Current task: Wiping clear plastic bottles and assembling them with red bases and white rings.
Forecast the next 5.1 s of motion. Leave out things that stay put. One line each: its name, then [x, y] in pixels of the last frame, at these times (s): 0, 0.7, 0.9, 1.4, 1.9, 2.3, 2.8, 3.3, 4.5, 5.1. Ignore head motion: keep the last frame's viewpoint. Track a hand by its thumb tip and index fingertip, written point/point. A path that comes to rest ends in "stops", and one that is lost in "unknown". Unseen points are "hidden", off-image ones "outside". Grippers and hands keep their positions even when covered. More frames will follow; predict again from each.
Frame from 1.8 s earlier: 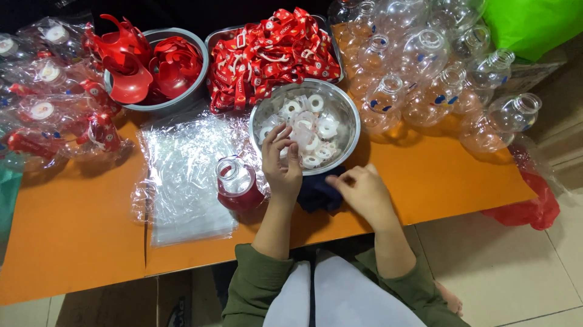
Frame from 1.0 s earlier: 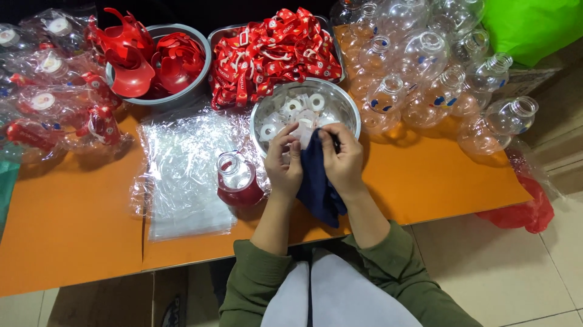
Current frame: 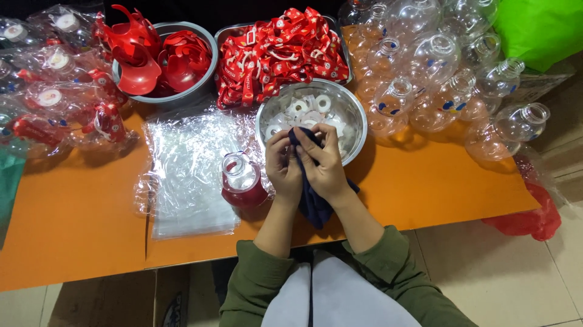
dark blue cloth: [313, 186] [315, 187] [317, 186] [318, 186] [316, 184] [322, 176] [320, 191] [317, 200] [314, 187] [315, 183]
translucent white ring cap: [297, 145] [300, 138] [306, 135] [310, 133] [307, 132] [297, 137] [285, 138] [293, 141] [296, 140] [294, 152]
left hand: [292, 145]/[294, 140] [299, 150]/[301, 145] [302, 148]/[307, 146] [300, 144]/[307, 127] [300, 141]/[305, 128] [286, 137]/[290, 129] [287, 140]/[255, 136] [295, 146]/[268, 137] [287, 149]/[284, 118] [297, 156]/[294, 137]
right hand: [300, 146]/[296, 127] [305, 147]/[307, 127] [310, 143]/[317, 127] [305, 147]/[319, 129] [310, 139]/[311, 142] [341, 130]/[337, 124] [337, 157]/[321, 166] [316, 164]/[334, 179] [310, 160]/[301, 153] [314, 157]/[304, 141]

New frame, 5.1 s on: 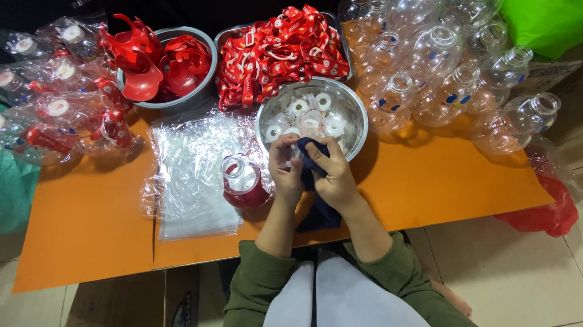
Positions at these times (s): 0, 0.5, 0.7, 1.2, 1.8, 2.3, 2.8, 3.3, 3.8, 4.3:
dark blue cloth: [314, 186] [314, 192] [316, 189] [312, 190] [314, 193] [318, 199] [310, 196] [314, 209] [318, 211] [320, 208]
translucent white ring cap: [292, 155] [291, 154] [296, 154] [293, 145] [295, 148] [290, 143] [296, 142] stops
left hand: [295, 160]/[293, 140] [299, 154]/[275, 131] [311, 159]/[278, 126] [288, 152]/[279, 121] [275, 150]/[297, 139] [270, 145]/[289, 135] [280, 144]/[294, 133] [282, 144]/[297, 131] [288, 149]/[304, 126] [297, 151]/[296, 124]
right hand: [313, 160]/[302, 145] [309, 168]/[299, 154] [317, 163]/[307, 147] [312, 163]/[302, 145] [314, 156]/[304, 137] [306, 171]/[299, 157] [301, 165]/[290, 157] [299, 166]/[288, 154] [306, 169]/[304, 154] [304, 171]/[296, 156]

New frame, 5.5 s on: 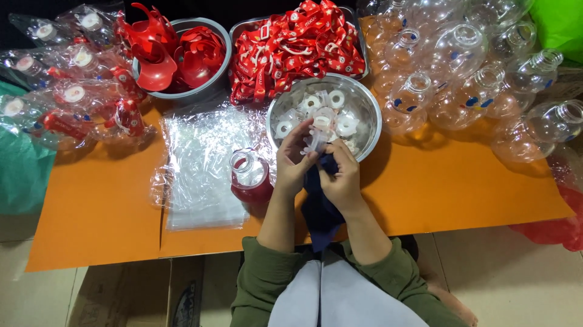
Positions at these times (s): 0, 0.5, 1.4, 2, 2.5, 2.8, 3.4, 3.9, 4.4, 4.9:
dark blue cloth: [321, 205] [332, 213] [319, 208] [323, 223] [338, 188] [349, 190] [338, 181] [337, 177] [338, 174] [338, 170]
translucent white ring cap: [316, 142] [318, 144] [306, 144] [308, 145] [310, 144] [314, 150] [305, 150] [295, 150] stops
left hand: [318, 152]/[307, 119] [328, 160]/[319, 123] [309, 156]/[287, 117] [308, 161]/[287, 119] [327, 161]/[308, 129] [325, 163]/[306, 121] [293, 143]/[311, 132] [269, 142]/[306, 138] [277, 139]/[307, 141] [277, 141]/[306, 139]
right hand: [315, 157]/[317, 153] [330, 140]/[333, 149] [311, 167]/[304, 154] [310, 172]/[311, 160] [346, 159]/[349, 145] [345, 158]/[333, 147] [334, 182]/[310, 163] [326, 181]/[304, 156] [328, 176]/[305, 156] [327, 176]/[302, 155]

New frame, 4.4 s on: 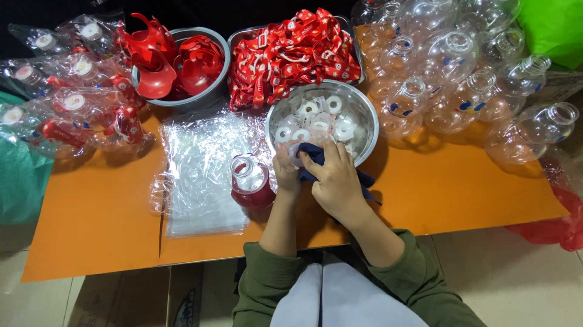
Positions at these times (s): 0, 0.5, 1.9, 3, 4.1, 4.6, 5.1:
dark blue cloth: [335, 175] [335, 172] [314, 176] [330, 202] [336, 204] stops
translucent white ring cap: [298, 153] [297, 154] [291, 151] [306, 159] [305, 191] [306, 147] [302, 129]
left hand: [275, 143]/[304, 144] [275, 145]/[303, 142] [267, 145]/[298, 143] [308, 168]/[300, 144] [319, 200]/[293, 179] [322, 147]/[310, 145] [310, 122]/[306, 124]
right hand: [326, 178]/[302, 158] [324, 178]/[299, 157] [324, 190]/[295, 174] [325, 208]/[327, 207] [318, 200]/[316, 177] [342, 156]/[331, 153] [333, 154]/[335, 147]

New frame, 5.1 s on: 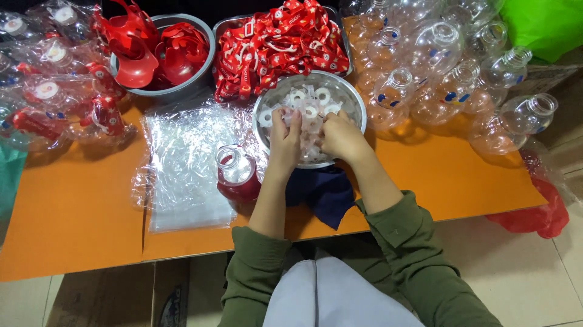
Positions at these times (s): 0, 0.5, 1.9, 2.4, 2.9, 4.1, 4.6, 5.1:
translucent white ring cap: [287, 119] [280, 118] [275, 120] stops
left hand: [295, 111]/[291, 114] [286, 113]/[287, 113] [283, 115]/[282, 113] [278, 115]/[278, 114] [275, 117]/[276, 114] stops
right hand: [319, 145]/[321, 138] [319, 143]/[317, 142] [304, 150]/[306, 148] [320, 130]/[316, 127] [316, 118]/[319, 103] [307, 151]/[308, 143] [301, 127]/[301, 127] [305, 132]/[304, 131]

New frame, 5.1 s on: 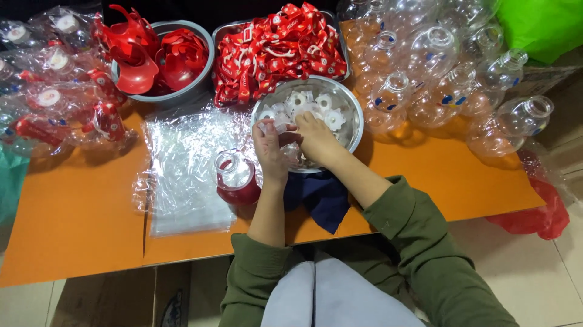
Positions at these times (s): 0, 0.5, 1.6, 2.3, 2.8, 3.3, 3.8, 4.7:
translucent white ring cap: [272, 128] [274, 127] [298, 125] [298, 125] [298, 125] [299, 127] [301, 129] [298, 124]
left hand: [269, 125]/[273, 120] [269, 124]/[274, 119] [296, 129]/[298, 127] [301, 132]/[293, 120] [298, 133]/[292, 125] [301, 133]/[296, 127] [304, 136]/[297, 130] [296, 131]/[294, 117]
right hand: [303, 137]/[302, 136] [306, 129]/[304, 124] [307, 123]/[306, 124] [303, 123]/[304, 124] [301, 124]/[302, 125] [300, 129]/[301, 115] [301, 132]/[306, 121] [300, 127]/[302, 113]

